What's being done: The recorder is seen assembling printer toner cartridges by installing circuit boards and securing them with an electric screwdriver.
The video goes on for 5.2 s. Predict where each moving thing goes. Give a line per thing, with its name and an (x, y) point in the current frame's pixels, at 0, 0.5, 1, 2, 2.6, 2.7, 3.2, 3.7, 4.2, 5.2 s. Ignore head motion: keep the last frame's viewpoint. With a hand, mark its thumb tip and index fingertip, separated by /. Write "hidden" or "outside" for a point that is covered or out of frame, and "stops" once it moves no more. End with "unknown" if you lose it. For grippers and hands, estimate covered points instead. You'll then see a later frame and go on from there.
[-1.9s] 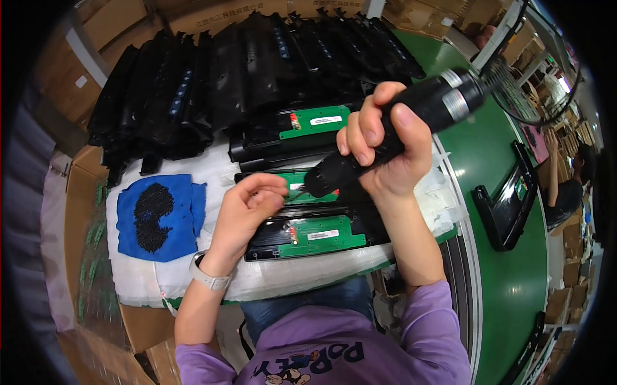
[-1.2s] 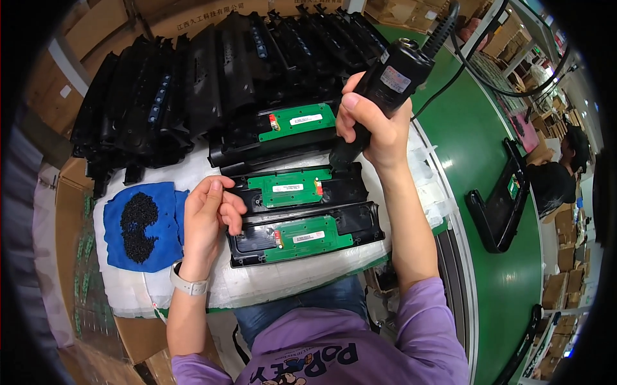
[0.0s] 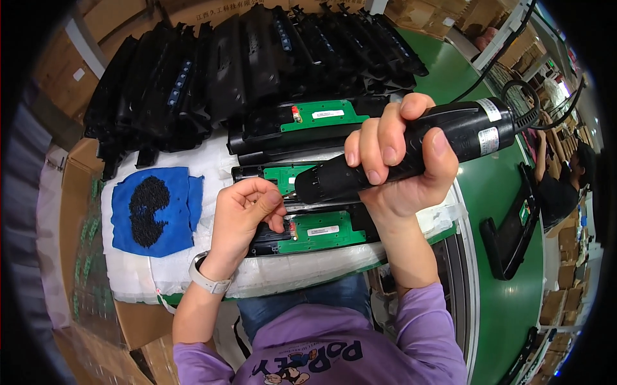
black electric screwdriver: (405, 154) (386, 156) (354, 155) (393, 158) (385, 146) (395, 141) (378, 145) (361, 176) (418, 165) (361, 165)
left hand: (276, 190)/(280, 196) (280, 195)/(283, 196) (258, 182)/(270, 180) (284, 204)/(282, 205) (289, 223)/(285, 204) (261, 209)/(248, 184) (143, 210)/(137, 211) (163, 182)/(165, 185) (290, 216)/(289, 211) (293, 226)/(294, 221)
right hand: (451, 138)/(411, 104) (421, 136)/(380, 107) (305, 186)/(304, 156) (437, 131)/(409, 106) (396, 129)/(370, 114) (373, 153)/(353, 132) (325, 187)/(325, 157) (307, 222)/(314, 196) (461, 165)/(432, 124) (306, 211)/(304, 177)

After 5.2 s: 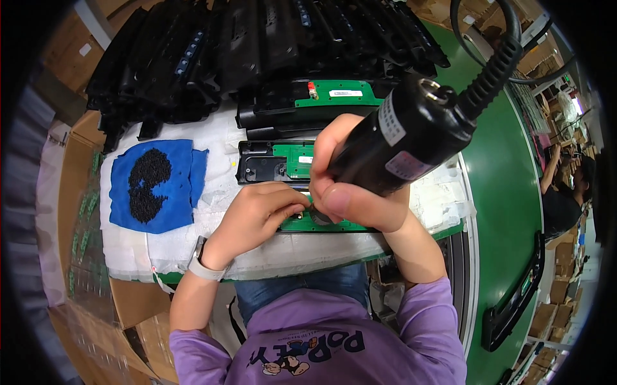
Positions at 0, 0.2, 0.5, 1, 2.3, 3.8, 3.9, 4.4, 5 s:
black electric screwdriver: (386, 149) (373, 182) (374, 191) (423, 152) (310, 224) (406, 191) (419, 181) (429, 174) (408, 170)
left hand: (301, 208)/(302, 203) (295, 205)/(298, 194) (297, 204)/(302, 191) (294, 203)/(300, 193) (282, 240)/(282, 216) (174, 160)/(183, 159) (206, 158)/(217, 156) (285, 193)/(291, 190) (292, 207)/(293, 199)
right hand: (322, 194)/(322, 156) (303, 232)/(307, 201) (302, 238)/(308, 215) (468, 139)/(437, 105) (255, 262)/(253, 240) (405, 230)/(381, 165) (443, 204)/(406, 145) (490, 178)/(454, 125) (459, 159)/(426, 118)

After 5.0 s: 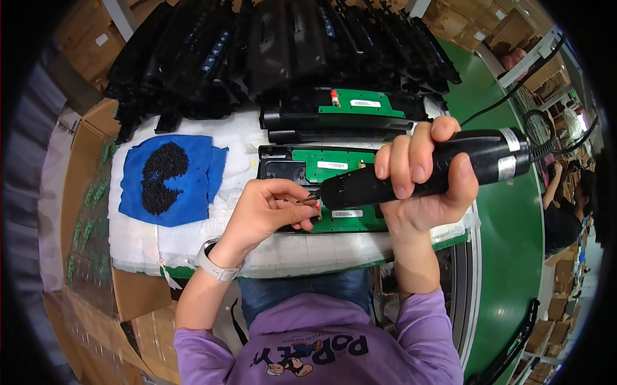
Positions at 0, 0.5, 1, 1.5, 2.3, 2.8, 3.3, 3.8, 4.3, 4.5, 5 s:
black electric screwdriver: (424, 173) (417, 199) (406, 225) (432, 186) (435, 182) (456, 233) (446, 252) (448, 214) (429, 200) (431, 204) (455, 189)
left hand: (307, 208)/(309, 201) (308, 203)/(313, 201) (309, 198)/(313, 198) (301, 189)/(308, 200) (309, 210)/(313, 208) (284, 182)/(292, 178) (292, 186)/(303, 186) (302, 203)/(305, 197) (307, 218)/(312, 212) (307, 219)/(315, 215) (275, 180)/(284, 178)
right hand: (469, 164)/(441, 128) (353, 250)/(357, 197) (335, 263)/(350, 236) (481, 186)/(450, 146) (475, 180)/(444, 148) (428, 262)/(430, 212) (391, 277)/(406, 247) (501, 232)/(479, 180) (485, 200)/(458, 164) (484, 201)/(458, 165) (439, 192)/(426, 162)

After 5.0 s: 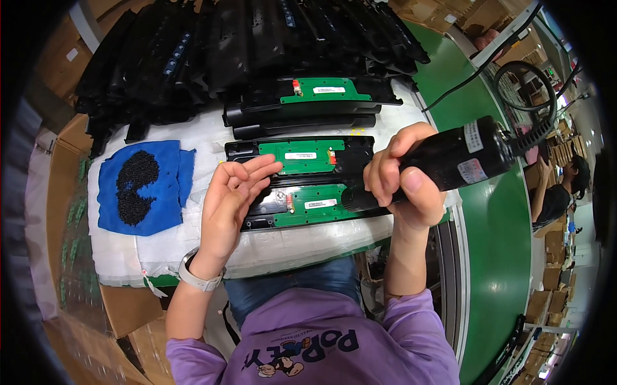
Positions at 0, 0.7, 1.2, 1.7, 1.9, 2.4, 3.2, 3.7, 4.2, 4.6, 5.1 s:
black electric screwdriver: (429, 168) (422, 175) (417, 191) (378, 181) (397, 171) (398, 173) (432, 161) (458, 213) (442, 209) (430, 201) (433, 202)
left hand: (244, 177)/(253, 173) (254, 185)/(266, 172) (245, 174)/(271, 176) (260, 189)/(283, 184) (268, 192)/(279, 194) (271, 197)/(273, 192) (289, 261)/(278, 219) (307, 323)/(314, 296) (285, 347)/(299, 333) (261, 359)/(278, 356) (239, 373)/(255, 378)
right hand: (411, 173)/(396, 143) (366, 194)/(373, 170) (395, 218)/(382, 167) (424, 190)/(389, 141) (454, 169)/(422, 130) (453, 168)/(424, 134) (473, 149)/(451, 119) (525, 212)/(503, 171) (484, 208)/(464, 159) (446, 201)/(440, 156) (424, 203)/(419, 166)

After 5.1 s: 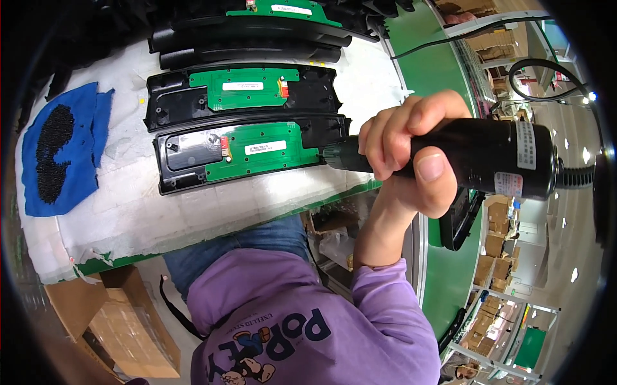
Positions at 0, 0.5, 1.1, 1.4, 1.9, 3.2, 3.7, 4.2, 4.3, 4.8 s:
black electric screwdriver: (443, 156) (531, 226) (443, 383) (477, 321) (520, 248) (573, 212) (532, 202) (532, 104) (510, 85) (443, 51)
left hand: (198, 380)/(217, 383) outside outside (64, 306)/(64, 294) (48, 136)/(46, 140) (215, 181)/(220, 173) (231, 186)/(233, 184) (235, 183)/(219, 136) (230, 186)/(217, 142) (231, 183)/(220, 146)
right hand: (434, 155)/(424, 104) (498, 247)/(496, 188) (486, 252)/(487, 190) (483, 246)/(482, 189) (478, 231)/(472, 167) (510, 181)/(500, 121) (502, 190)/(484, 130) (431, 78)/(422, 53) (415, 65)/(404, 46) (360, 59)/(361, 47)

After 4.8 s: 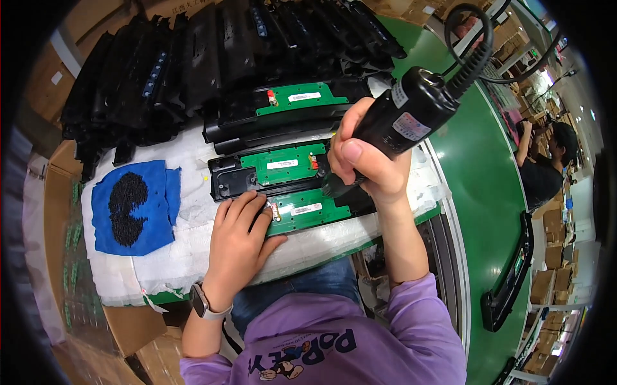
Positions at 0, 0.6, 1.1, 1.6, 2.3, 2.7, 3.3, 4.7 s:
black electric screwdriver: (386, 130) (381, 132) (480, 146) (443, 151) (409, 155) stops
black plastic panel with green circuit board: (300, 209) (298, 208) (305, 171) (288, 167) (288, 167) (288, 167) (313, 229) hidden
stack of black panels with circuit boards: (286, 110) (286, 110) (286, 110) (286, 110) (287, 115) (286, 135) (300, 194) (503, 220)
left hand: (281, 239)/(270, 212) (282, 240)/(269, 211) (269, 185)/(253, 172) (280, 206)/(288, 203) (287, 202)/(297, 189) (288, 194)/(300, 193) (292, 229)/(290, 212) (501, 194)/(492, 190)
right hand: (344, 146)/(348, 131) (331, 156)/(337, 142) (473, 122)/(459, 98) (368, 101)/(381, 82) (309, 109)/(313, 91) (310, 138)/(318, 92) (326, 194)/(298, 145) (492, 220)/(495, 214)

